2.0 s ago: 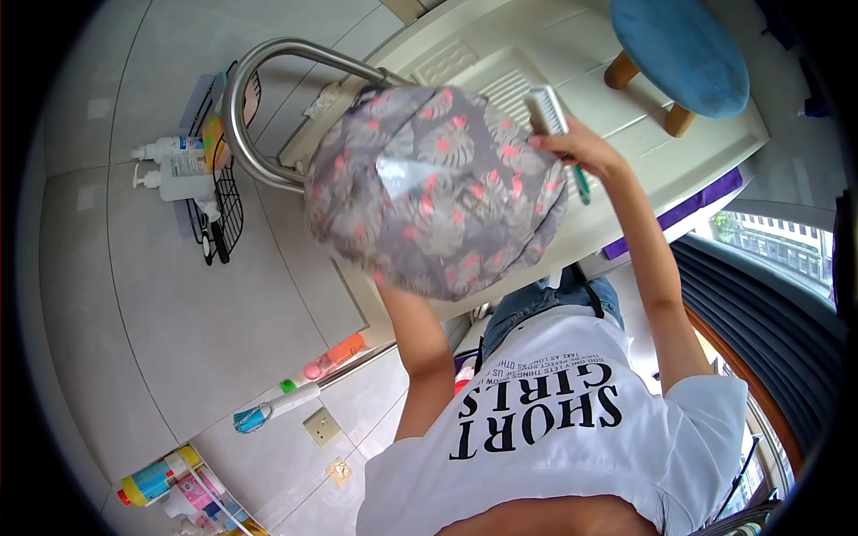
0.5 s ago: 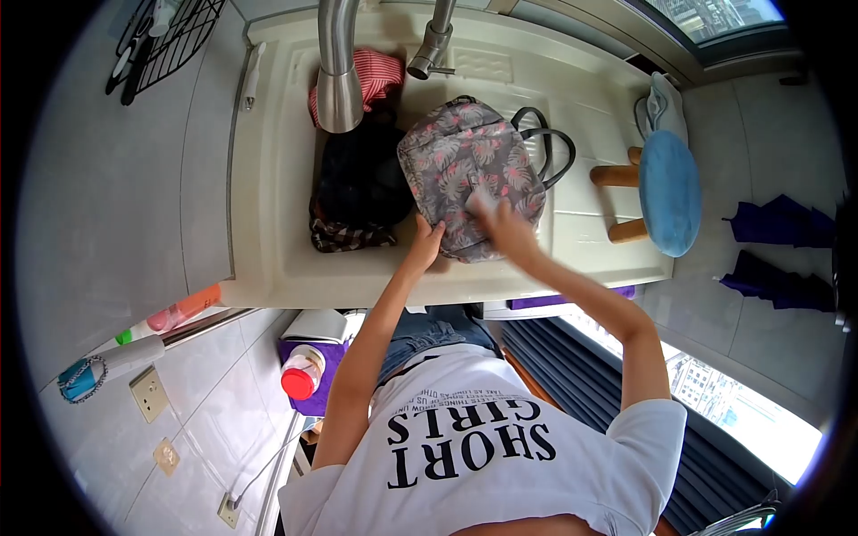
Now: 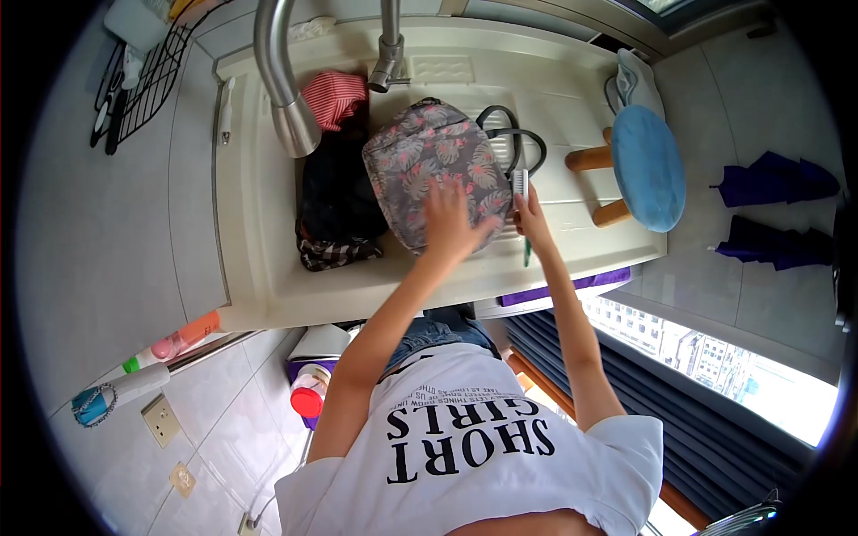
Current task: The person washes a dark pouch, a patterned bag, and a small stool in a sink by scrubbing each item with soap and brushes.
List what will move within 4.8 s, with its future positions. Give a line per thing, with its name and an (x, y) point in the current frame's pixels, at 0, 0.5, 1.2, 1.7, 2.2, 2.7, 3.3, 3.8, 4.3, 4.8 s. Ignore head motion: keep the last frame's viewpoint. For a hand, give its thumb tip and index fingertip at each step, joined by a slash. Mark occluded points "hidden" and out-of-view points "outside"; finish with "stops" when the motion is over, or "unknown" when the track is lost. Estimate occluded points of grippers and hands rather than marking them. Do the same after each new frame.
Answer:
gray floral patterned bag: (436, 172) (434, 174) (430, 197) (412, 195) (390, 205) (385, 209) (402, 213) (422, 214) (503, 191) (500, 224)
green and white scrub brush: (521, 198) (531, 212) (454, 238) (442, 228) (435, 201) (463, 163) (486, 160) (489, 132) (569, 123) (582, 193)
left hand: (480, 217)/(454, 177) (452, 188)/(457, 187) (426, 190)/(425, 195) (408, 231)/(394, 220) (407, 246)/(402, 234) (349, 238)/(342, 223) (422, 243)/(417, 240) (454, 262)/(450, 272) (484, 186)/(470, 177) (466, 189)/(465, 180)
right hand: (517, 196)/(521, 179) (511, 215)/(515, 203) (457, 257)/(460, 243) (424, 252)/(421, 241) (440, 210)/(432, 189) (437, 167)/(433, 169) (470, 178)/(464, 175) (468, 144)/(474, 143) (548, 119)/(548, 114) (516, 158)/(520, 126)

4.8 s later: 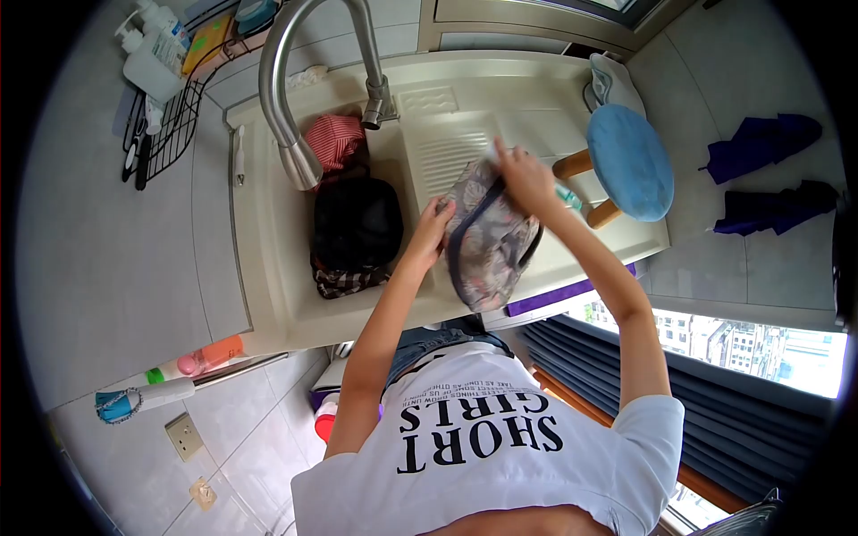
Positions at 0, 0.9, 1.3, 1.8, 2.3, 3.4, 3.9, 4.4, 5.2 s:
gray floral patterned bag: (491, 234) (479, 236) (481, 231) (489, 228) (465, 235) (352, 198) (353, 198) (360, 192) (353, 195)
green and white scrub brush: (563, 194) (526, 187) (531, 195) (463, 219) (494, 180) hidden (371, 186) (401, 237) (399, 250)
left hand: (455, 206)/(455, 199) (449, 258)/(460, 220) (450, 240)/(461, 214) (453, 252)/(465, 231) (428, 251)/(444, 226) (359, 196)/(345, 186) (357, 193)/(344, 181) (355, 189)/(347, 179) (334, 268)/(336, 266)
right hand: (498, 172)/(497, 142) (487, 172)/(480, 144) (485, 170)/(467, 149) (475, 204)/(462, 189) (504, 192)/(487, 174) (370, 178)/(380, 157) (377, 193)/(380, 181) (393, 242)/(413, 224) (388, 258)/(385, 251)

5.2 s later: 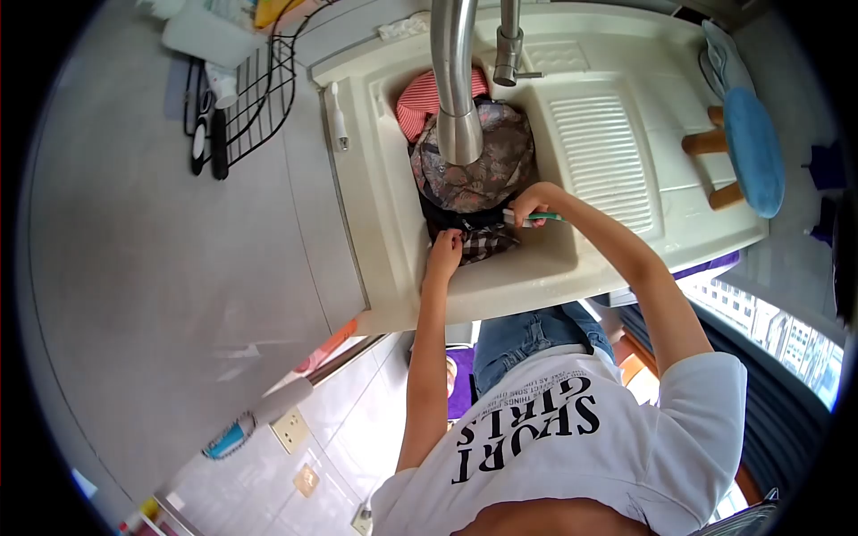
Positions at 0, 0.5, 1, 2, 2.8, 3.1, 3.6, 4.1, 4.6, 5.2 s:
green and white scrub brush: (528, 217) (487, 189) (465, 185) (476, 185) (468, 209) (478, 205) (565, 212) (568, 232) (547, 216) (588, 209)
left hand: (458, 236)/(459, 233) (456, 227)/(457, 225) (452, 155)/(456, 162) (446, 162)/(476, 167) (448, 178)/(481, 186) (466, 190)/(488, 196) (522, 211)/(534, 196) (747, 254)/(758, 223) (767, 295)/(786, 262) (633, 159)/(632, 157)
right hand: (519, 226)/(510, 216) (480, 205)/(478, 197) (502, 80)/(488, 56) (499, 82)/(490, 74) (517, 76)/(498, 63) (486, 177)/(481, 185) (554, 189)/(550, 188) (565, 218)/(559, 220) (561, 221)/(554, 230) (588, 219)/(581, 200)

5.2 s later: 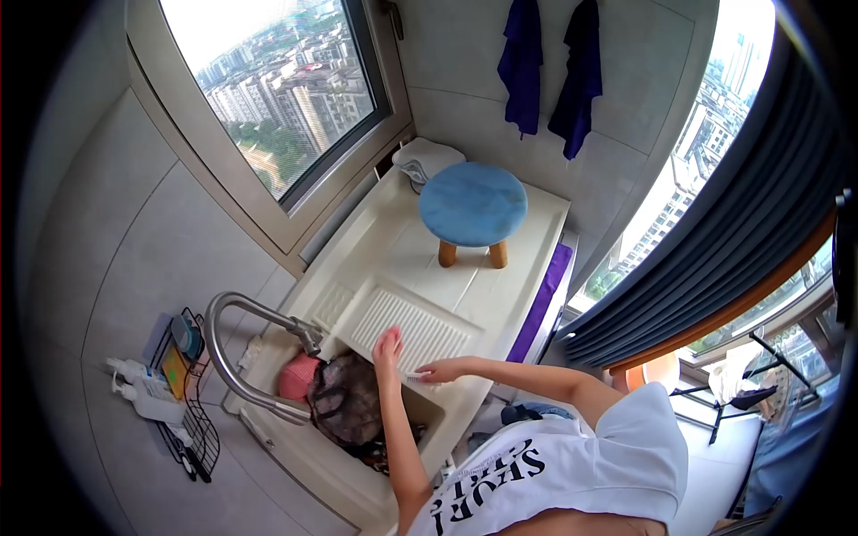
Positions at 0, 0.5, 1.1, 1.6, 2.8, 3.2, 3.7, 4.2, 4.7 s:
green and white scrub brush: (418, 374) (504, 245) (400, 278) (385, 245) (425, 303) (435, 277) (422, 239) (386, 386) (390, 418)
small blue stool with wooden legs: (473, 206) (470, 207) (420, 292) (416, 295) stops
left hand: (389, 333)/(395, 328) (450, 231)/(448, 232) (407, 337)/(406, 335) (406, 336)/(409, 331) (403, 334)/(402, 327) (404, 335)/(398, 332) (398, 333)/(397, 329) (346, 398)/(350, 373) (394, 398)/(386, 393)
right hand: (420, 381)/(413, 372) (512, 251)/(492, 236) (409, 283)/(387, 281) (384, 268)/(366, 264) (429, 296)/(409, 300) (449, 279)/(424, 287) (427, 241)/(405, 235) (363, 376)/(357, 374) (323, 347)/(318, 337)

